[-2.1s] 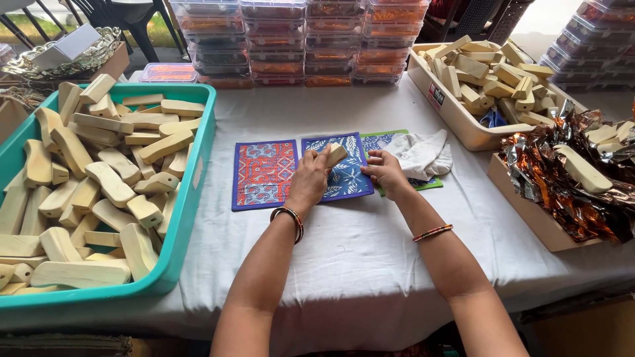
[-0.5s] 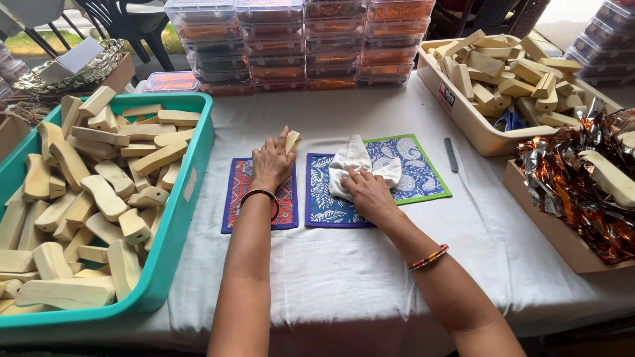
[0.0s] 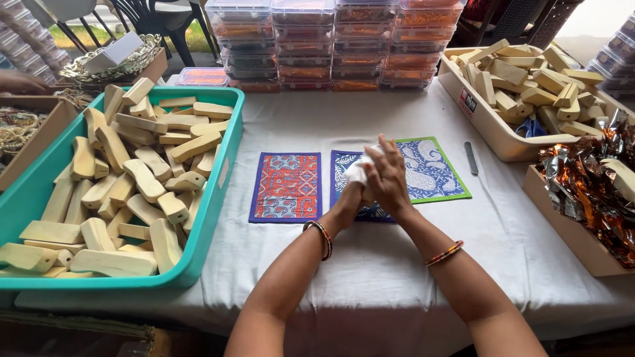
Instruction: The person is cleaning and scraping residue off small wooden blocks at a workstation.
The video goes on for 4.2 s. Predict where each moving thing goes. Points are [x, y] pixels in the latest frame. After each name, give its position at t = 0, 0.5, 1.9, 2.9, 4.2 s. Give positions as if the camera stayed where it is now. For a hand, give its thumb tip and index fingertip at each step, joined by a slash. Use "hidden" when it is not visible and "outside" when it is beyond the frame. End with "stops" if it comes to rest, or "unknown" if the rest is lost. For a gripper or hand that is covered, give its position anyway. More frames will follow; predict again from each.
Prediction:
small wooden block: [323, 145] [336, 159] [335, 153] [370, 177] [335, 159]
white cloth rag: [361, 169] [329, 173] [334, 161] [373, 169] [349, 183]
left hand: [363, 172]/[375, 168] [329, 164]/[346, 155] [328, 161]/[340, 153] [369, 178]/[369, 158] [338, 163]/[319, 151]
right hand: [365, 168]/[365, 149] [333, 194]/[334, 162] [338, 187]/[332, 168] [376, 155]/[369, 157] [339, 185]/[343, 158]

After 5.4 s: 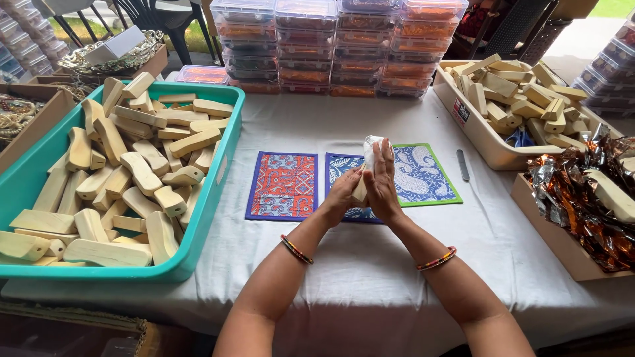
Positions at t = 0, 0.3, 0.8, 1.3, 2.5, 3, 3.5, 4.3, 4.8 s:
small wooden block: [361, 186] [337, 168] hidden hidden [352, 168] [348, 165] [351, 167] [370, 192] [336, 166]
white cloth rag: [372, 156] [339, 165] [359, 159] [367, 164] [360, 180] [359, 179] [373, 158] [380, 154] [356, 175]
left hand: [356, 170]/[367, 169] [330, 164]/[345, 158] [352, 173]/[356, 161] [369, 180]/[371, 170] [359, 173]/[342, 150] [346, 171]/[334, 155] [356, 171]/[337, 158] [362, 173]/[374, 163] [326, 162]/[331, 147]
right hand: [364, 174]/[374, 144] [334, 201]/[330, 172] [352, 182]/[356, 156] [372, 166]/[365, 166] [367, 169]/[352, 168] [346, 188]/[354, 159] [376, 167]/[379, 156] [378, 165]/[375, 148] [359, 183]/[358, 171]

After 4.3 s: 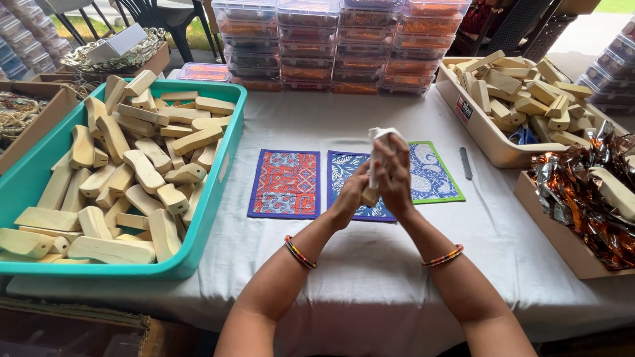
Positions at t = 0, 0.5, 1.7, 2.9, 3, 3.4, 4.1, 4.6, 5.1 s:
small wooden block: [371, 188] [337, 162] [346, 169] [345, 170] [345, 169] [344, 170] [339, 163] stops
white cloth rag: [381, 150] [357, 170] [426, 162] stops
flat metal scraper blade: [465, 163] [465, 163] [461, 165] [424, 141] [415, 136] [412, 142] [352, 168] stops
left hand: [363, 169]/[375, 159] [327, 158]/[332, 143] [338, 165]/[338, 156] [338, 164]/[339, 156] [338, 164]/[339, 156] [337, 165]/[339, 156] [328, 162]/[334, 145] stops
right hand: [379, 161]/[376, 144] [360, 179]/[359, 167] [465, 173]/[471, 168] [424, 154]/[427, 152] [415, 148]/[411, 148] [388, 155]/[390, 156] [354, 176]/[361, 173] stops

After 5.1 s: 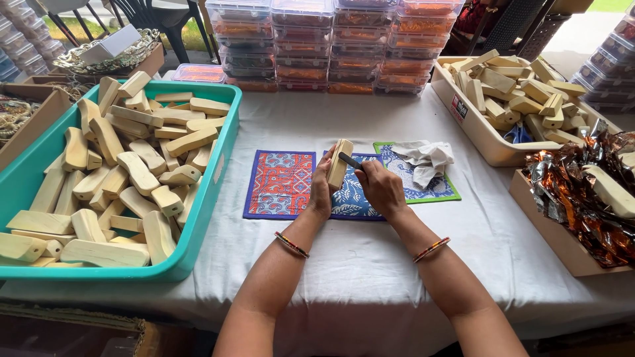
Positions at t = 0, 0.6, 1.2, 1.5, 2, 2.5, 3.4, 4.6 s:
flat metal scraper blade: [353, 164] [344, 186] [356, 163] [355, 164] [350, 172] [349, 176] [353, 171] [356, 163]

